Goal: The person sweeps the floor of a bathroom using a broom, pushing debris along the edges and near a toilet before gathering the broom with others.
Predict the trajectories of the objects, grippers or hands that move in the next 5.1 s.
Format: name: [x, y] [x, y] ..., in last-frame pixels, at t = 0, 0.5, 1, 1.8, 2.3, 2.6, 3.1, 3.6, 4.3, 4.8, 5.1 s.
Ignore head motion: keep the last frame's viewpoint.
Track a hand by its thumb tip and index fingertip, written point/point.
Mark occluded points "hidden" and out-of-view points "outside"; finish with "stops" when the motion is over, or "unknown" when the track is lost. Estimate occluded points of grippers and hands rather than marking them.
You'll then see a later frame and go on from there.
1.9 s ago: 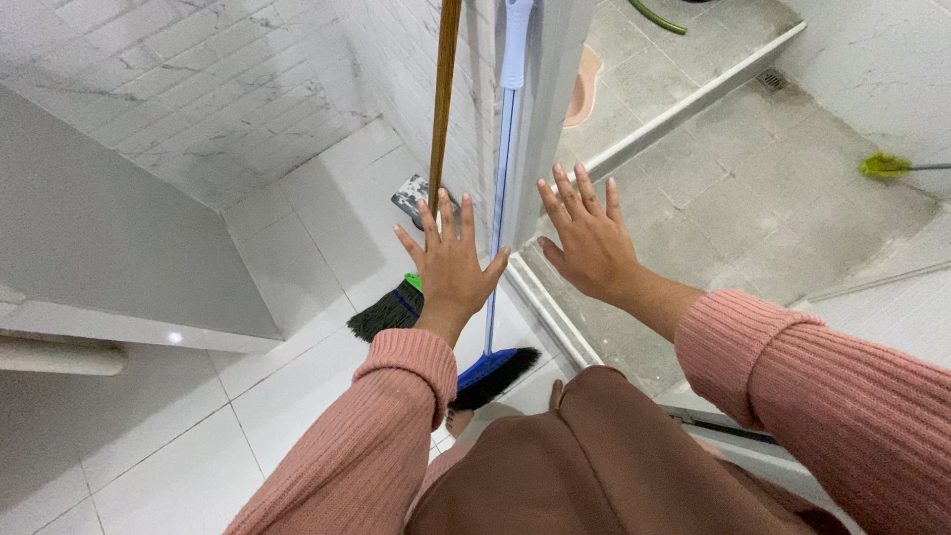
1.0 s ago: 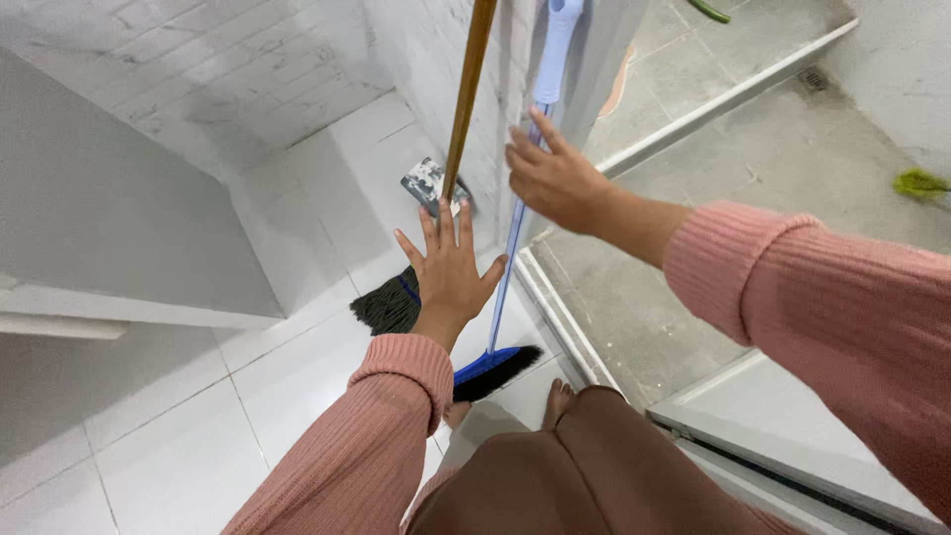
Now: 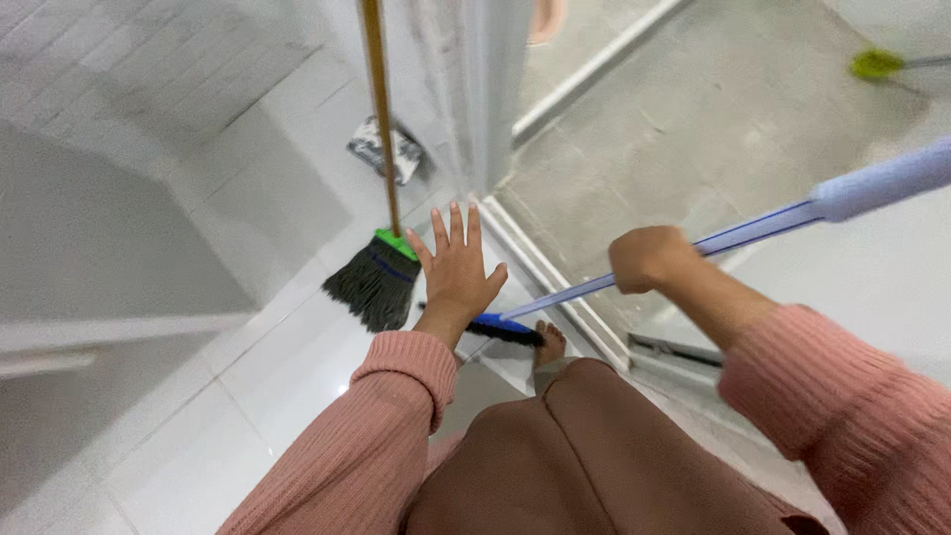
blue broom with black bristles: [602, 282] [765, 299] [717, 270] [706, 244] [698, 245] [695, 233] [731, 246] [697, 219] [664, 223] [660, 222] [626, 199]
left hand: [503, 269]/[470, 208] [643, 284]/[647, 209] [645, 276]/[654, 204] [627, 269]/[623, 201] [627, 276]/[623, 210] [633, 279]/[628, 211] [639, 273]/[640, 204] [659, 257]/[653, 190] [650, 252]/[641, 182] [597, 247]/[597, 176] [578, 230]/[581, 159]
right hand: [638, 280]/[642, 279] [787, 326]/[810, 342] [717, 283]/[724, 303] [706, 250]/[705, 260] [689, 243]/[692, 255] [691, 234]/[691, 248] [731, 255]/[735, 272] [695, 213]/[702, 223] [667, 219]/[666, 234] [659, 215]/[654, 229] [617, 196]/[616, 207]

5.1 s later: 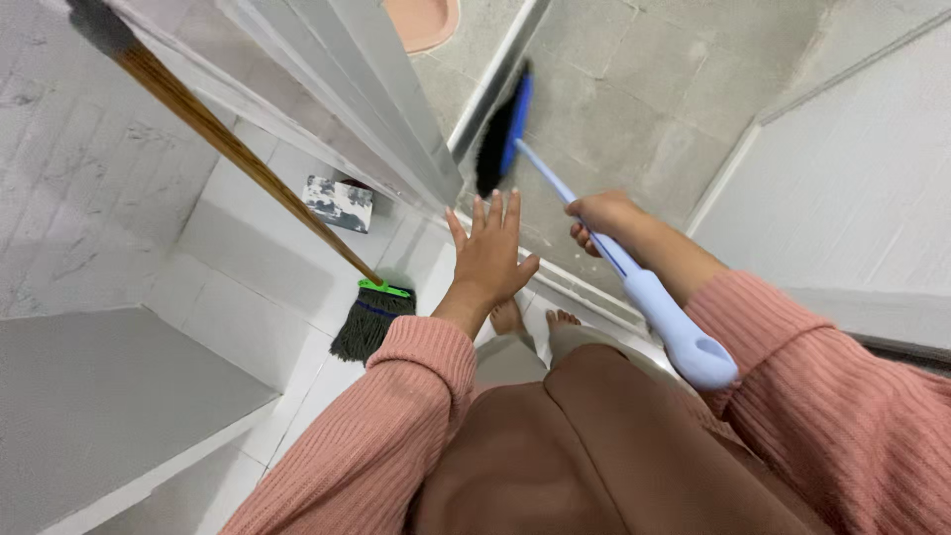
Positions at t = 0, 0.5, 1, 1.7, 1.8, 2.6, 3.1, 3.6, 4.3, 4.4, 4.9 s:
blue broom with black bristles: [575, 205] [551, 184] [563, 190] [632, 240] [660, 236] [663, 247] [650, 161] [663, 151] [752, 19] [761, 19] outside
left hand: [535, 263]/[512, 191] [519, 259]/[498, 189] [513, 259]/[492, 188] [539, 256]/[534, 181] [537, 255]/[533, 180] [541, 225]/[535, 146] [526, 208]/[520, 129] [562, 160]/[556, 82] outside outside outside
right hand: [564, 209]/[567, 220] [541, 184]/[548, 196] [559, 189]/[563, 197] [625, 246]/[629, 257] [654, 250]/[666, 267] [659, 257]/[665, 271] [652, 181]/[661, 192] [663, 165]/[661, 171] [753, 32]/[751, 40] [764, 30]/[753, 40] outside

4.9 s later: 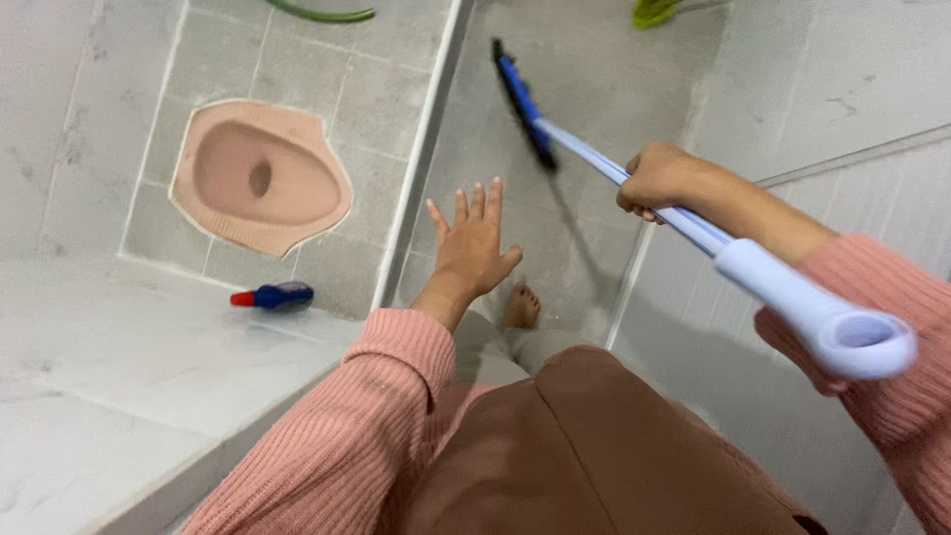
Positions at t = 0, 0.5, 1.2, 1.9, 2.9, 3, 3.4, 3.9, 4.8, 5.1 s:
blue broom with black bristles: [621, 178] [589, 238] [579, 295] [506, 243] [522, 276] [513, 243] [539, 288] [518, 163] [579, 98] [638, 76]
left hand: [515, 254]/[494, 180] [528, 213]/[509, 132] [494, 157]/[532, 87] [479, 202]/[541, 153] [486, 237]/[555, 199] [479, 227]/[545, 184] [482, 208]/[545, 161] [463, 150]/[516, 88] [505, 66]/outside [549, 22]/outside
right hand: [634, 203]/[636, 204] [596, 262]/[590, 259] [565, 309]/[562, 324] [484, 257]/[481, 269] [507, 291]/[492, 306] [501, 242]/[491, 254] [521, 300]/[522, 313] [503, 177]/[501, 187] [563, 113]/[562, 123] [619, 89]/[621, 105]

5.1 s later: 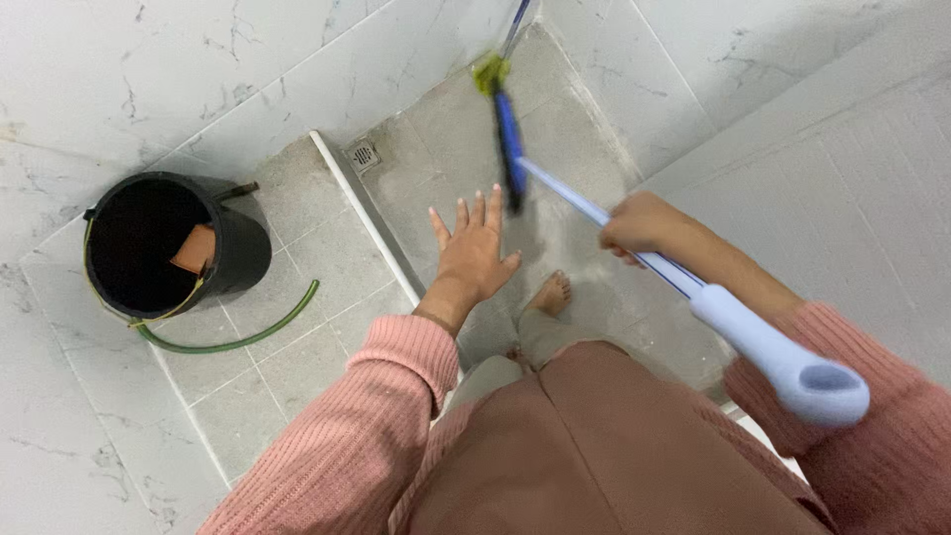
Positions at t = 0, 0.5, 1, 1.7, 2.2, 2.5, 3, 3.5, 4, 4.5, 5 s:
blue broom with black bristles: [606, 221] [570, 198] [564, 295] [463, 361] [438, 399] [396, 447] [371, 445] [380, 450] [414, 435] [663, 332] [698, 343]
white panelled door with metal handle: [847, 215] [847, 215] [847, 215] [729, 259] [744, 339] [709, 384] [789, 483] outside [783, 531] stops
left hand: [516, 259]/[493, 187] [511, 245]/[489, 170] [518, 256]/[524, 181] [604, 181]/[615, 104] [634, 288]/[655, 255] [580, 422]/[617, 386] outside/[713, 524] outside outside [685, 255]/[781, 270] [783, 251]/[855, 289]
right hand: [603, 244]/[614, 250] [577, 222]/[586, 224] [554, 318]/[565, 322] [453, 382]/[458, 390] [424, 422]/[419, 431] [379, 458]/[375, 465] [354, 450]/[349, 453] [363, 442]/[361, 441] [399, 422]/[390, 421] [663, 322]/[654, 321] [704, 343]/[697, 336]

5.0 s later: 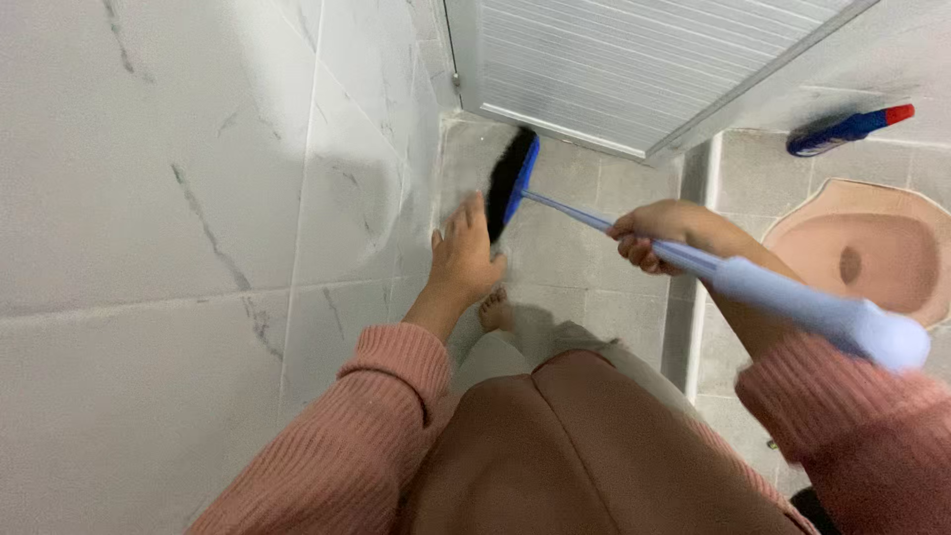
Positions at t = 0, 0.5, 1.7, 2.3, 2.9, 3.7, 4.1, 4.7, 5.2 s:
blue broom with black bristles: [615, 232] [605, 239] [660, 427] [573, 415] outside [706, 419] [834, 427] [869, 353] [885, 344]
left hand: [501, 255]/[473, 190] [519, 243]/[503, 177] [557, 331]/[567, 265] [567, 394]/[589, 333] [641, 426]/[685, 374] [667, 283]/[716, 231] [713, 230]/[770, 176] [727, 235]/[780, 180] [737, 225]/[790, 171]
right hand: [609, 227]/[612, 238] [604, 238]/[611, 253] [650, 433]/[647, 447] [566, 422]/[567, 425] outside [703, 411]/[697, 421] [830, 431]/[819, 458] [879, 354]/[842, 350] [897, 350]/[869, 346]

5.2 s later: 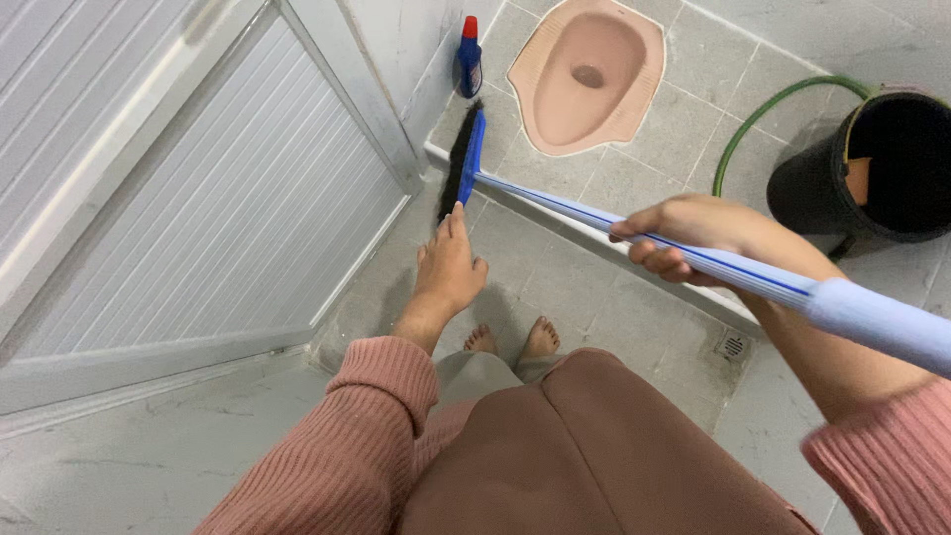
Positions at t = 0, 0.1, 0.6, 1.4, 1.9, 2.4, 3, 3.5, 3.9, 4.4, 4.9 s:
blue broom with black bristles: [620, 229] [616, 225] [611, 213] [603, 228] [605, 237] [586, 224] [597, 197] [719, 220] [622, 202] [693, 290] [608, 274]
left hand: [480, 264]/[452, 204] [480, 264]/[452, 204] [480, 268]/[452, 207] [490, 278]/[463, 218] [492, 281]/[471, 221] [503, 283]/[480, 220] [488, 293]/[464, 234] [504, 284]/[480, 226] [495, 286]/[473, 227] [499, 293]/[477, 233] [494, 307]/[472, 247]
right hand: [627, 226]/[617, 239] [629, 225]/[617, 239] [624, 214]/[613, 228] [597, 223]/[604, 237] [603, 229]/[606, 241] [582, 213]/[586, 223] [599, 191]/[590, 207] [723, 243]/[732, 246] [629, 227]/[636, 223] [718, 322]/[688, 281] [630, 308]/[632, 298]

